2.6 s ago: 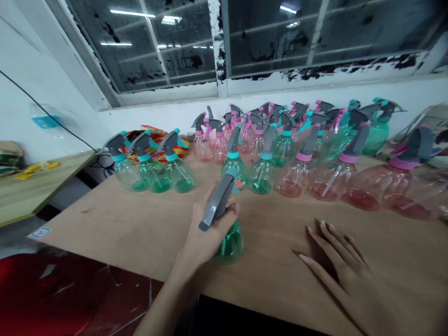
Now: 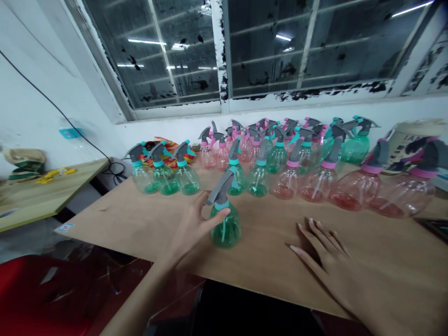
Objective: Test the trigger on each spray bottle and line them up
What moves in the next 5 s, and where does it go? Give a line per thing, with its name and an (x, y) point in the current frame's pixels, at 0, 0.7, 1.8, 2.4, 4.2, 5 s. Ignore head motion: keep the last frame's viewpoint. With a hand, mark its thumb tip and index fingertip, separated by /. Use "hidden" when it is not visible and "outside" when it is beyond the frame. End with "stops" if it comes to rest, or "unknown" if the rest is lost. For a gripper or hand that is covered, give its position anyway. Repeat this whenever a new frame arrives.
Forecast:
green spray bottle: (224, 217) (208, 180) (208, 173) stops
green spray bottle: (236, 173) (236, 173) (228, 174) (223, 207) stops
left hand: (227, 208)/(224, 197) (208, 172)/(206, 170) (198, 189)/(198, 177) (225, 201)/(220, 182) (230, 196)/(238, 180) (231, 195)/(237, 179)
right hand: (301, 258)/(295, 236) (296, 244)/(298, 220) (224, 171)/(234, 173) (220, 211)/(239, 199) (298, 249)/(301, 224) (297, 248)/(300, 222)

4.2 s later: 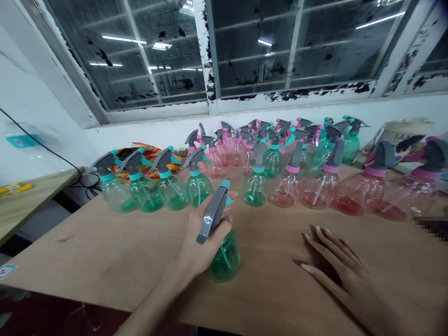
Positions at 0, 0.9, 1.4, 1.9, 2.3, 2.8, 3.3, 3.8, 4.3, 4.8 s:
left hand: (229, 217)/(237, 195) (230, 217)/(236, 193) (230, 215)/(234, 195) (230, 213)/(236, 199) (230, 215)/(235, 202) (230, 215)/(235, 194) (230, 214)/(232, 208) (232, 209)/(234, 204) (231, 214)/(235, 194) (232, 213)/(236, 194)

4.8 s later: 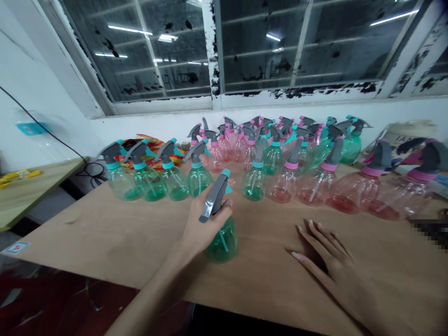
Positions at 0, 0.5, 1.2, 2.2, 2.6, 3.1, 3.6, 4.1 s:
green spray bottle: (221, 231) (219, 231) (220, 231) (218, 231) (219, 232) (224, 190) (226, 178) (228, 175)
left hand: (229, 202)/(233, 186) (229, 200)/(231, 197) (226, 205)/(233, 185) (235, 209)/(223, 179) (217, 227)/(211, 210) (227, 187)/(220, 182) (231, 171)/(222, 171) (240, 194)/(237, 181)

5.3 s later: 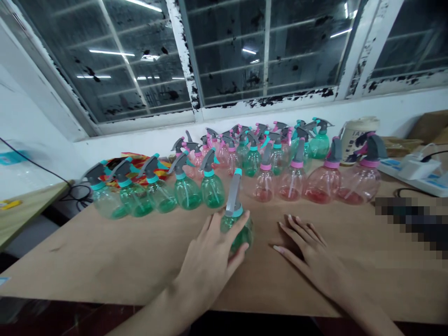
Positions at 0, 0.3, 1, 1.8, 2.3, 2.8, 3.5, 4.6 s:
green spray bottle: (237, 224) (237, 225) (236, 226) (218, 231) (219, 231) stops

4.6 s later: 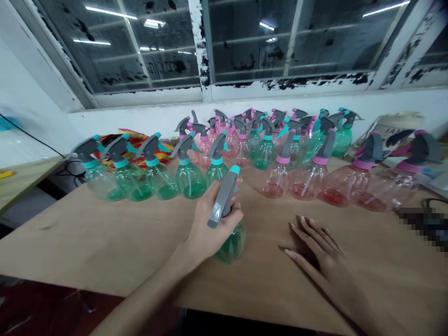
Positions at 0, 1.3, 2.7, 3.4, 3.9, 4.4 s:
green spray bottle: (230, 231) (227, 227) (236, 220) stops
left hand: (234, 204)/(240, 183) (235, 200)/(240, 184) (251, 193)/(253, 191) (249, 193)/(250, 175) (251, 190)/(253, 179) (258, 187)/(254, 182)

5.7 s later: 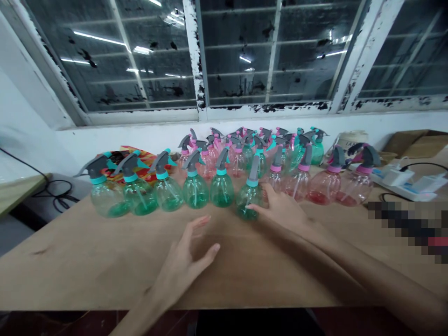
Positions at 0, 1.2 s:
green spray bottle: (250, 195) (247, 180)
left hand: (214, 244)/(208, 220) (234, 259)/(236, 233)
right hand: (249, 203)/(259, 188) (282, 179)/(288, 173)

